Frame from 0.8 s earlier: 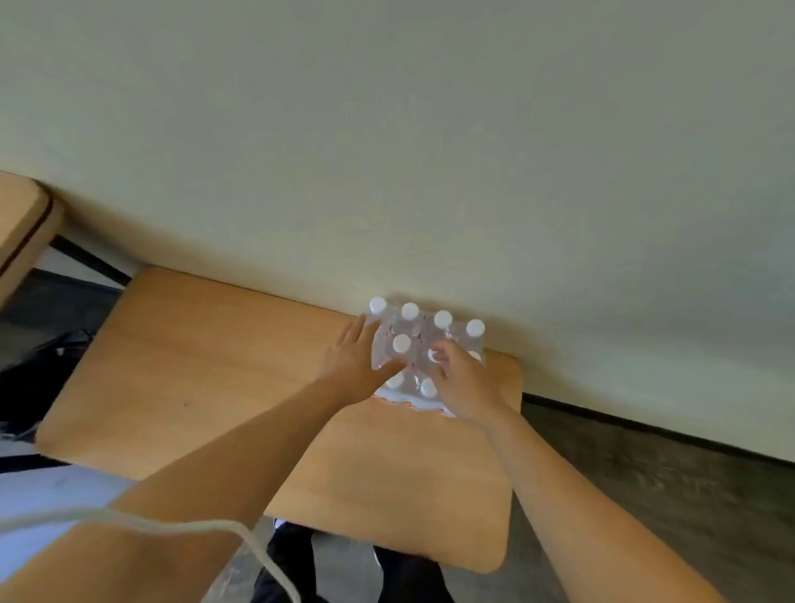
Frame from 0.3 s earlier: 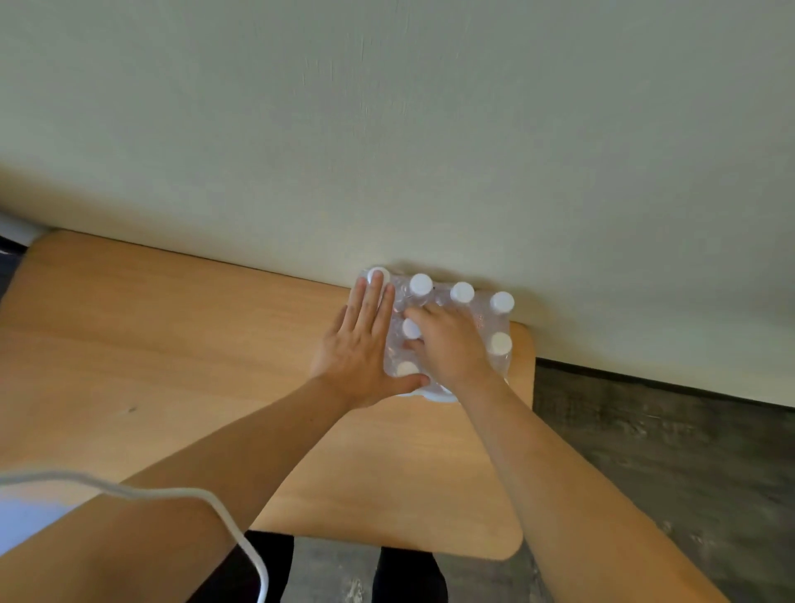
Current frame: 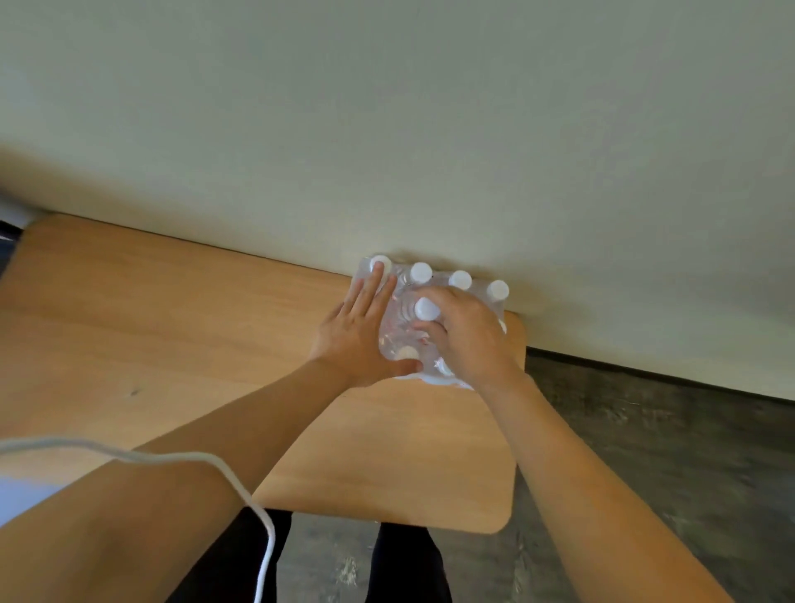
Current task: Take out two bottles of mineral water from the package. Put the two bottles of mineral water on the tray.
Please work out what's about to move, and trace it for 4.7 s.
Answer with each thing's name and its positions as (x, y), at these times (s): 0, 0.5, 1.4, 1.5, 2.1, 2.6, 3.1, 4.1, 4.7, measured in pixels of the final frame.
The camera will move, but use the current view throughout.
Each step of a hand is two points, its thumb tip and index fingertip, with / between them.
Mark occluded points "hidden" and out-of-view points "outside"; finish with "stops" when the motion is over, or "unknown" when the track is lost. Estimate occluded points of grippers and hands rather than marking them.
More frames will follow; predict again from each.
clear water bottle with white cap and red-white label: (415, 324) (437, 302) (305, 383) (312, 382) (326, 388) (327, 396) (309, 365) hidden hidden
clear water bottle with white cap and red-white label: (457, 333) (457, 333) (436, 331) (435, 331) (463, 362) (452, 325) (403, 316) hidden hidden
left hand: (425, 363)/(389, 268) (455, 357)/(423, 270) (325, 423)/(301, 382) (330, 423)/(307, 386) (348, 435)/(323, 392) (354, 440)/(327, 401) (359, 401)/(318, 362) unknown
right hand: (421, 317)/(418, 297) (479, 215)/(508, 241) (455, 323)/(439, 296) (439, 321)/(437, 296) (492, 326)/(505, 319) (416, 321)/(453, 281) (372, 355)/(401, 294) unknown

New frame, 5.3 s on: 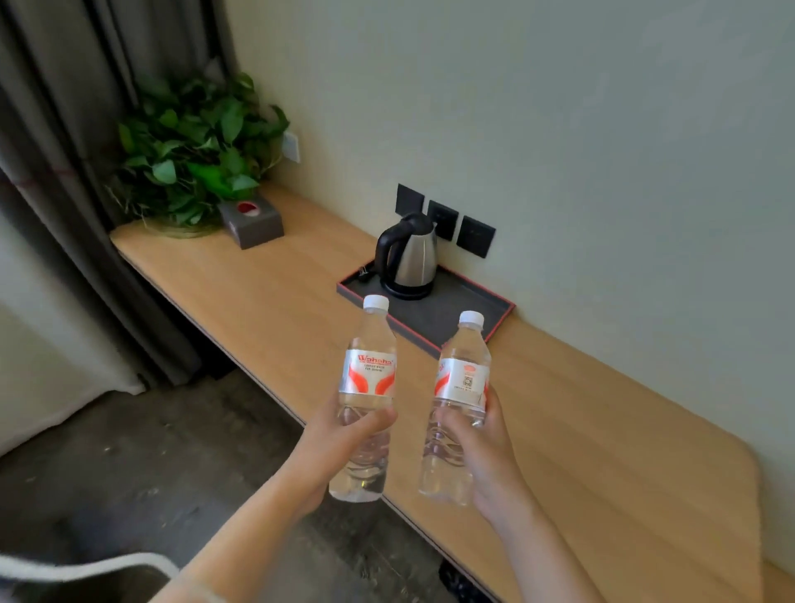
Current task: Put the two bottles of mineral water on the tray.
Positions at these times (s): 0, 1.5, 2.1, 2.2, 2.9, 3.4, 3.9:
clear water bottle with white cap and red-white label: (366, 397) (451, 271) (466, 261) (467, 255) (462, 250) (462, 249) (458, 246)
clear water bottle with white cap and red-white label: (457, 405) (482, 281) (490, 265) (490, 259) (484, 257) stops
left hand: (397, 413)/(379, 389) (449, 286)/(451, 264) (466, 275)/(468, 248) (467, 264)/(470, 235) (484, 235)/(490, 232) (481, 235)/(488, 233) (472, 229)/(475, 212)
right hand: (434, 418)/(451, 385) (461, 278)/(494, 278) (477, 266)/(505, 253) (486, 255)/(511, 244) (500, 244)/(497, 236) (491, 237)/(501, 238) (493, 232)/(505, 227)

